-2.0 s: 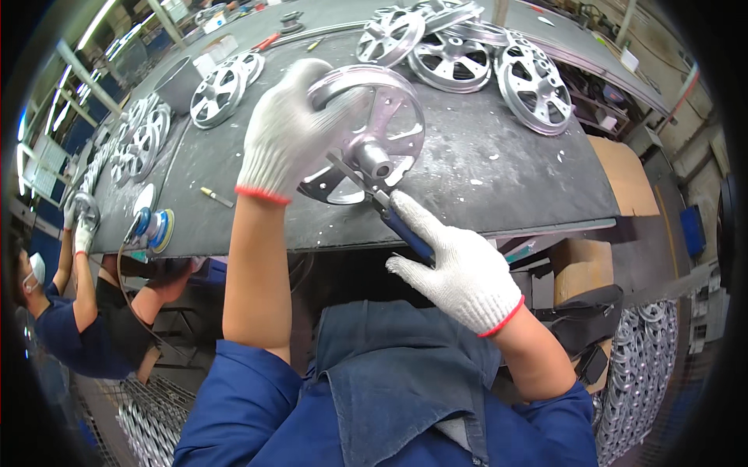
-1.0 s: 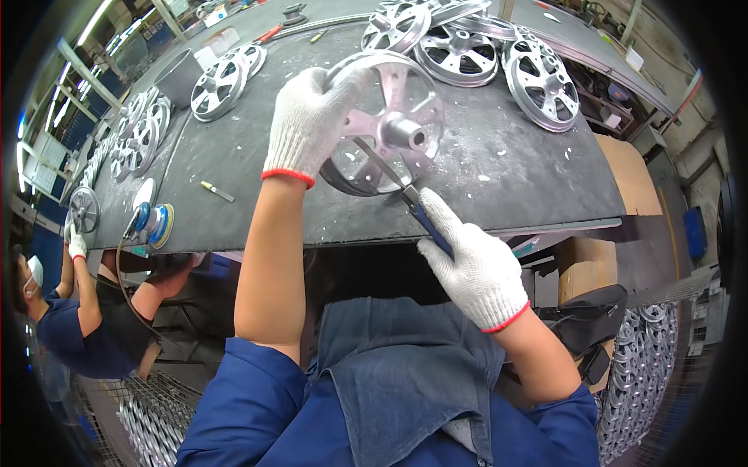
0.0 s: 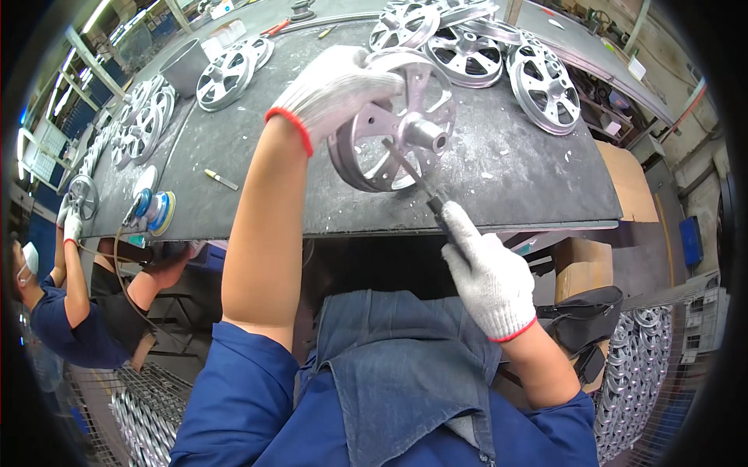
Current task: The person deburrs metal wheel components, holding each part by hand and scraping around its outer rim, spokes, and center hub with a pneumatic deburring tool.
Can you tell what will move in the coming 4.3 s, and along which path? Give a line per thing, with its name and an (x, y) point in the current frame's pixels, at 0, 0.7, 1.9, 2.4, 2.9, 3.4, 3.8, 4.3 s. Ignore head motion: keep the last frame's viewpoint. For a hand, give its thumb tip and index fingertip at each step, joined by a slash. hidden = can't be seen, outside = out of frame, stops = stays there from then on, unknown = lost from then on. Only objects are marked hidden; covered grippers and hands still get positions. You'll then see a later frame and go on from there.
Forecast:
silver spoked metal wheel: (393, 121) (375, 126) (412, 121) (405, 122) (378, 123) (380, 126) (369, 139) (383, 137)
blue pneumatic deburring tool: (444, 219) (438, 243) (453, 224) (429, 251) (440, 235) (440, 252) (442, 247) (441, 254)
left hand: (392, 88)/(379, 84) (355, 102)/(342, 100) (430, 78)/(411, 75) (410, 90)/(398, 84) (359, 90)/(345, 87) (370, 95)/(353, 94) (342, 119)/(324, 102) (377, 92)/(355, 93)
right hand: (448, 253)/(449, 206) (437, 276)/(447, 224) (456, 263)/(459, 213) (444, 289)/(435, 236) (446, 269)/(449, 219) (444, 282)/(453, 224) (448, 285)/(456, 224) (460, 280)/(447, 246)

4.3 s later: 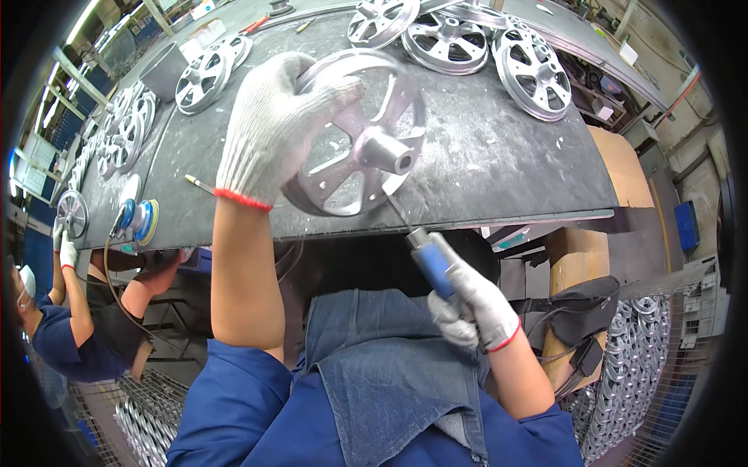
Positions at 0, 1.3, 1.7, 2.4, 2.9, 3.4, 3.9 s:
silver spoked metal wheel: (354, 133) (340, 144) (341, 135) (382, 119) (332, 138) (367, 113) (365, 133)
blue pneumatic deburring tool: (425, 251) (413, 235) (422, 211) (475, 179) (385, 211) (401, 305) (424, 234)
left hand: (344, 85)/(323, 88) (332, 95)/(289, 107) (334, 90)/(299, 101) (392, 84)/(354, 88) (370, 75)/(327, 65) (358, 91)/(336, 82) (353, 80)/(334, 99)
right hand: (444, 279)/(432, 241) (426, 276)/(426, 222) (419, 258)/(427, 191) (463, 220)/(485, 155) (395, 270)/(392, 198) (415, 358)/(404, 277) (431, 272)/(427, 221)

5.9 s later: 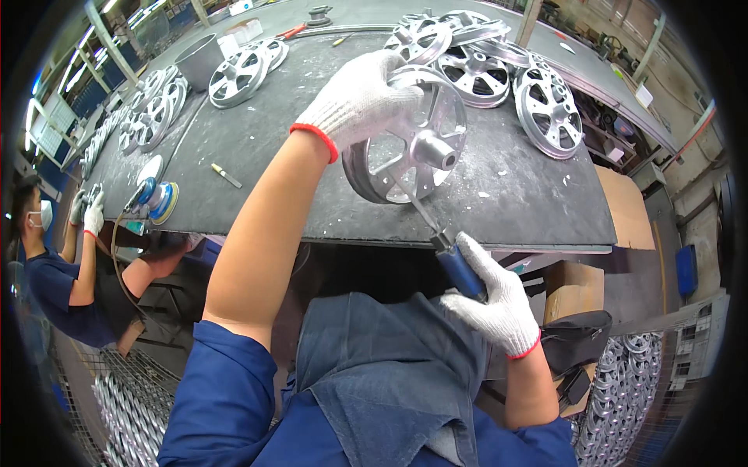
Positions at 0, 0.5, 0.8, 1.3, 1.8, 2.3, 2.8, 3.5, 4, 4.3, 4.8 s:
silver spoked metal wheel: (406, 137) (418, 136) (417, 134) (412, 136) (407, 139) (405, 141) (404, 135) (413, 147) (391, 152) (375, 149) (385, 137)
blue pneumatic deburring tool: (450, 256) (459, 227) (460, 225) (439, 251) (436, 256) (441, 247) (452, 231) (439, 280) (433, 287) (451, 242) (454, 248)
left hand: (418, 93)/(404, 76) (455, 89)/(419, 90) (452, 86)/(420, 89) (443, 86)/(416, 87) (430, 88)/(408, 89) (420, 96)/(403, 95) (398, 102)/(374, 80) (409, 124)/(391, 112) (392, 115)/(383, 105) (343, 138)/(335, 125) (356, 129)/(346, 116)
right hand: (442, 304)/(458, 241) (458, 264)/(471, 213) (462, 260)/(471, 208) (435, 291)/(449, 232) (433, 295)/(442, 238) (439, 284)/(444, 234) (450, 272)/(460, 217) (439, 312)/(450, 264) (434, 317)/(448, 266) (449, 280)/(459, 230) (477, 264)/(458, 239)

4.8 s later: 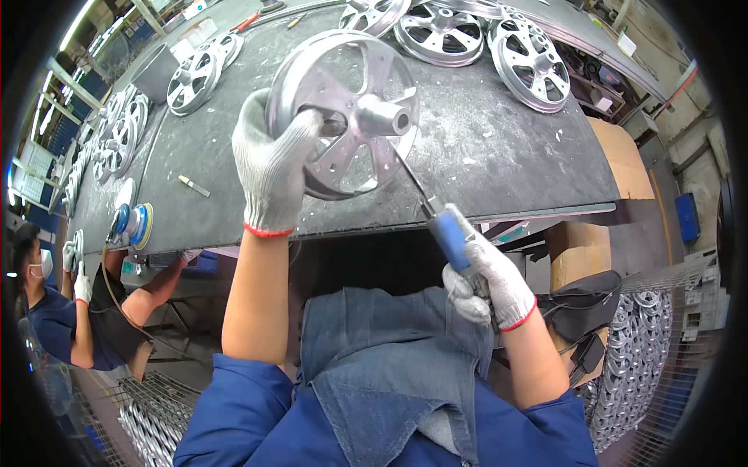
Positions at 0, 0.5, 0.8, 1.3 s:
silver spoked metal wheel: (344, 116) (313, 153) (323, 153) (319, 147)
blue pneumatic deburring tool: (442, 225) (432, 228) (419, 238) (426, 199)
left hand: (309, 113)/(298, 101) (287, 112)/(281, 101) (296, 119)/(288, 99) (304, 97)/(283, 93)
right hand: (468, 242)/(446, 214) (438, 267)/(447, 212) (422, 279)/(426, 226) (427, 244)/(438, 185)

